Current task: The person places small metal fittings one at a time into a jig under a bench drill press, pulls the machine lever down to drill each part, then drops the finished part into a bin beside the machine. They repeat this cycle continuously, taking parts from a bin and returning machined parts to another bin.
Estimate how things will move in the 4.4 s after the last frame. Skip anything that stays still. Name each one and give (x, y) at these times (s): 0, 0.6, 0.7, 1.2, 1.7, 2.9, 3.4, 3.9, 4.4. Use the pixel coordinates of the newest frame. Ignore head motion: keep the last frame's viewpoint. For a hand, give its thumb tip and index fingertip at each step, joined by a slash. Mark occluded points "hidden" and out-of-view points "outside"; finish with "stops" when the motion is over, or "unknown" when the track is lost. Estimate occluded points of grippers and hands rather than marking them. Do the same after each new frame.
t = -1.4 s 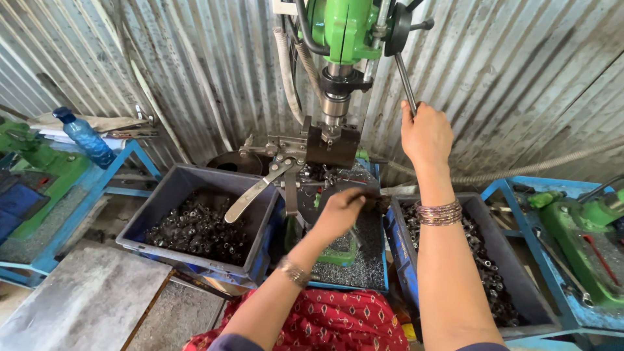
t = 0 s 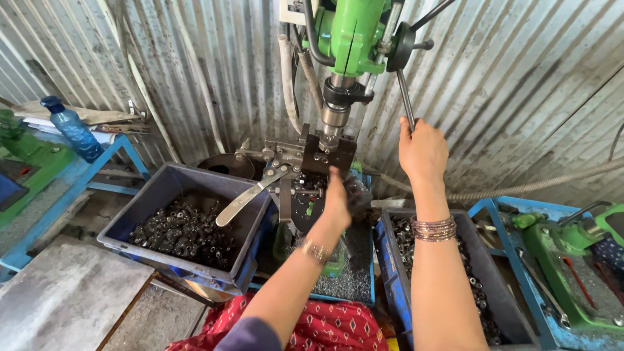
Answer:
metal toggle clamp lever: (248, 197) (258, 162) stops
left hand: (339, 166)/(345, 171) (273, 159)/(261, 138) (274, 159)/(260, 150) (274, 160)/(261, 150) stops
right hand: (403, 118)/(410, 135) (404, 119)/(411, 137) (403, 119)/(410, 137) (401, 110)/(405, 115) (403, 110)/(406, 109) (405, 106)/(406, 106) (405, 105)/(406, 105) (405, 102)/(407, 102) (404, 97)/(407, 98)

